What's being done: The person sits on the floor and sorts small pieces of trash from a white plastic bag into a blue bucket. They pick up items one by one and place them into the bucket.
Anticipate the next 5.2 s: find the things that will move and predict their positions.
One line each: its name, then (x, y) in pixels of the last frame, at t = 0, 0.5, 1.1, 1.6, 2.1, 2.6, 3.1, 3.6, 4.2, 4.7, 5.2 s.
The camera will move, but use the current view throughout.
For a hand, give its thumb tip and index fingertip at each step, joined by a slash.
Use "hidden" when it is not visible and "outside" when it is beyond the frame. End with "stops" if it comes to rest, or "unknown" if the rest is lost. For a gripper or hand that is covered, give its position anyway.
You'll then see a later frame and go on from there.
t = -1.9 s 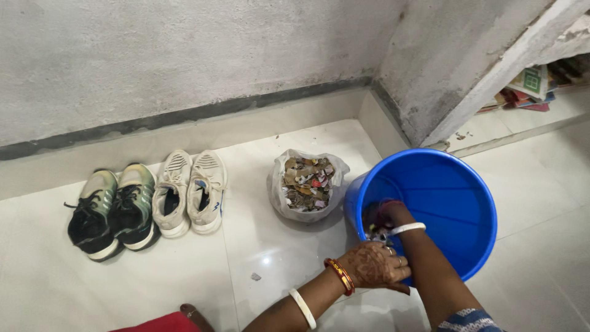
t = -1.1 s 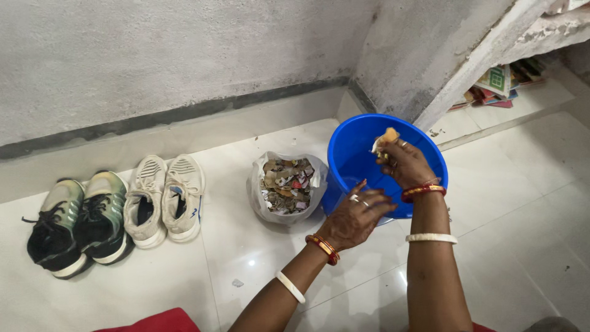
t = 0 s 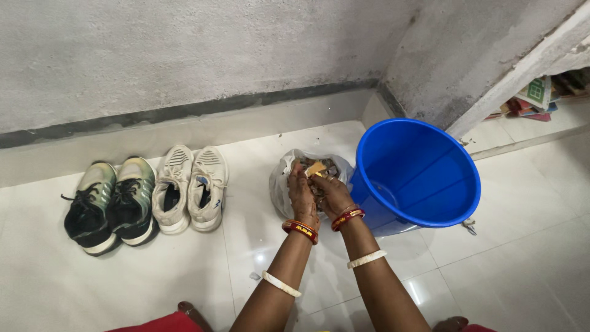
blue plastic bucket: (413, 177) (413, 177) (413, 177) (413, 177) (416, 217) (432, 246) (432, 242) (432, 220) (426, 197) (417, 186) (419, 189)
handful of scraps with white paper: hidden hidden hidden hidden (371, 227) (375, 229) (379, 230) (383, 231) (388, 221) (392, 202) (389, 197)
left hand: (300, 171)/(299, 161) (300, 171)/(297, 164) (300, 171)/(306, 162) (354, 178)/(343, 162) (364, 190)/(365, 163) (383, 214)/(393, 189) (386, 208)/(391, 187) (388, 187)/(383, 173) (377, 172)/(371, 156) (367, 171)/(355, 155) (381, 186)/(357, 162)
right hand: (316, 177)/(309, 175) (318, 181)/(314, 167) (337, 163)/(336, 143) (377, 182)/(371, 179) (375, 236)/(373, 226) (374, 240)/(378, 233) (371, 232)/(375, 230) (370, 213)/(370, 219) (383, 205)/(378, 210) (387, 210)/(378, 199) (383, 204)/(378, 195)

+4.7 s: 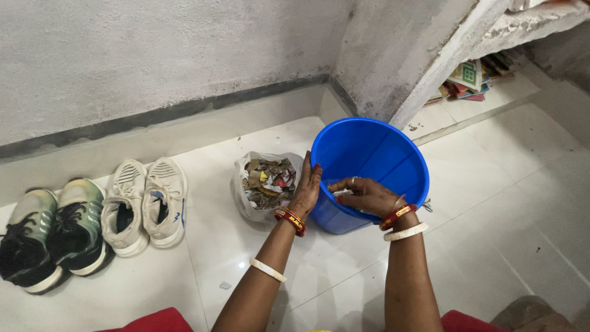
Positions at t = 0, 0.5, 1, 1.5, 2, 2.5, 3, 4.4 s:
handful of scraps with white paper: (343, 193) (341, 188) (348, 166) (285, 164) (273, 178) stops
left hand: (318, 165)/(307, 151) (332, 178)/(309, 158) (314, 173)/(308, 154) (267, 158)/(278, 146) (255, 170)/(267, 162) (252, 173)/(258, 167) (250, 170)/(254, 162) (247, 169)/(258, 162)
right hand: (339, 201)/(331, 191) (336, 196)/(332, 187) (352, 162)/(347, 154) (293, 161)/(288, 150) (277, 175)/(272, 164) (280, 172)/(269, 171) (279, 172)/(269, 170) (275, 188)/(271, 169)

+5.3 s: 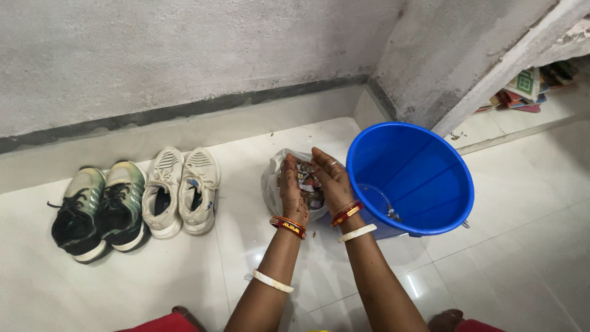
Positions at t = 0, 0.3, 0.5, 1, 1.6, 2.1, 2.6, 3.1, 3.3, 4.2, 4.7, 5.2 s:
blue plastic bucket: (407, 181) (407, 181) (407, 181) (412, 182) (419, 209) (431, 229) (428, 225) (428, 189) (421, 175) (406, 170) stops
handful of scraps with yellow piece: hidden hidden hidden hidden (376, 221) (379, 210) (382, 196) (386, 180) (386, 174) (390, 166) (333, 171) (313, 178)
left hand: (286, 163)/(290, 155) (300, 161)/(304, 151) (332, 166)/(326, 154) (370, 184)/(346, 156) (364, 203)/(359, 167) (384, 216)/(390, 179) (391, 198)/(388, 169) (383, 186)/(363, 154) (384, 185)/(353, 153) (351, 172)/(347, 153) (317, 160)/(323, 150) (299, 173)/(302, 162)
right hand: (316, 170)/(316, 151) (326, 162)/(325, 145) (362, 146)/(357, 134) (386, 170)/(379, 163) (372, 197)/(368, 189) (372, 221)/(374, 218) (377, 214)/(379, 211) (387, 182)/(383, 177) (390, 172)/(387, 170) (388, 159)/(381, 152) (335, 163)/(326, 153) (316, 174)/(308, 167)

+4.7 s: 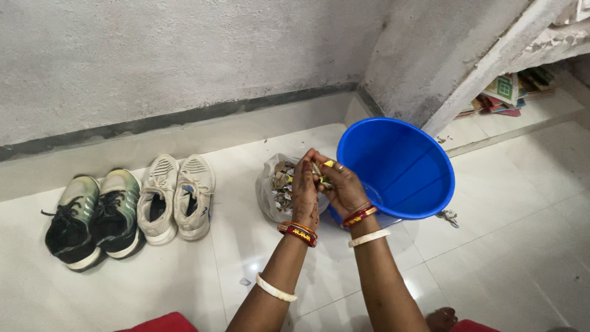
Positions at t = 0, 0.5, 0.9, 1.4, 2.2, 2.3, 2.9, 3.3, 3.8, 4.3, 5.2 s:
blue plastic bucket: (393, 172) (393, 172) (393, 172) (393, 172) (393, 172) (393, 172) (393, 172) (393, 172) (393, 172) (393, 172) (394, 185)
handful of scraps with yellow piece: (322, 173) (304, 182) (300, 182) hidden hidden hidden hidden hidden hidden hidden hidden
left hand: (307, 164)/(313, 155) (291, 178)/(293, 168) (288, 172)/(291, 165) (358, 178)/(356, 156) (373, 187)/(376, 175) (371, 188)/(375, 177) (362, 182)/(357, 159) (315, 168)/(312, 155) (299, 167)/(293, 155) (349, 172)/(347, 154) (373, 199)/(380, 184)
right hand: (324, 167)/(315, 158) (307, 179)/(299, 172) (305, 178)/(302, 168) (370, 155)/(365, 144) (370, 194)/(375, 191) (371, 189)/(372, 184) (372, 161)/(365, 152) (325, 165)/(317, 158) (310, 170)/(307, 160) (367, 138)/(364, 134) (343, 207)/(339, 202)

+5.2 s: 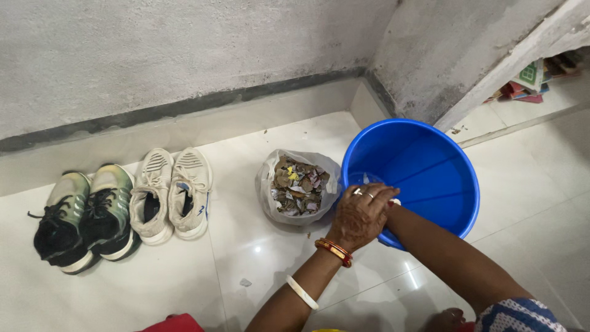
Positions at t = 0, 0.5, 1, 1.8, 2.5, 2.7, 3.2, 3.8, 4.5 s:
blue plastic bucket: (409, 185) (421, 208) (419, 207) (418, 199) (426, 220) (422, 214) (428, 217) (424, 208) (432, 225)
left hand: (388, 206)/(396, 189) (399, 231)/(394, 224) (398, 229)/(394, 218) (398, 214)/(394, 209) (407, 245)/(398, 235) (405, 239)/(397, 229) (412, 244)/(408, 233) (412, 232)/(403, 221) (420, 256)/(411, 248)
right hand: (349, 203)/(345, 196) (354, 211)/(351, 206) (359, 211)/(357, 207) (365, 202)/(362, 198) (358, 205)/(356, 203) (358, 207)/(357, 205) (357, 212)/(356, 212) (366, 203)/(361, 206) (387, 190)/(370, 186)

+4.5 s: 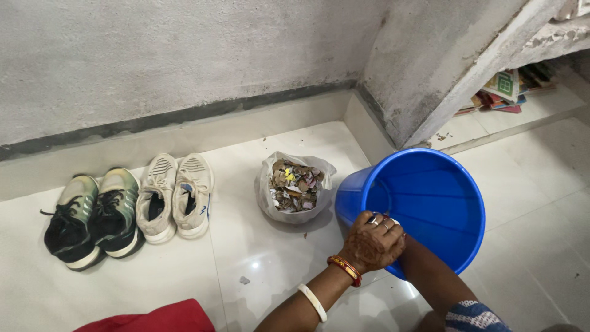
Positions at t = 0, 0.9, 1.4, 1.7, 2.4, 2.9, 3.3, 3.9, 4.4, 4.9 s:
blue plastic bucket: (415, 214) (395, 170) (391, 168) (391, 168) (391, 168) (391, 168) (391, 168) (393, 172) (399, 203) (411, 218)
pinch of brown and yellow scraps: hidden (364, 176) (377, 154) (346, 162) (305, 174) hidden hidden hidden hidden hidden
left hand: (403, 239)/(396, 233) (392, 204)/(385, 201) (375, 186)/(375, 180) (344, 164)/(337, 149) (298, 170)/(299, 167) (280, 165)/(283, 158) (293, 163)/(303, 157) (347, 175)/(337, 161) (343, 189)/(340, 163) (351, 200)/(354, 171)
right hand: (376, 188)/(361, 185) (373, 180)/(372, 177) (386, 159)/(382, 156) (355, 166)/(352, 165) (305, 178)/(301, 173) (305, 174)/(304, 159) (311, 162)/(304, 152) (357, 185)/(352, 182) (355, 219)/(349, 212) (373, 222)/(372, 219)

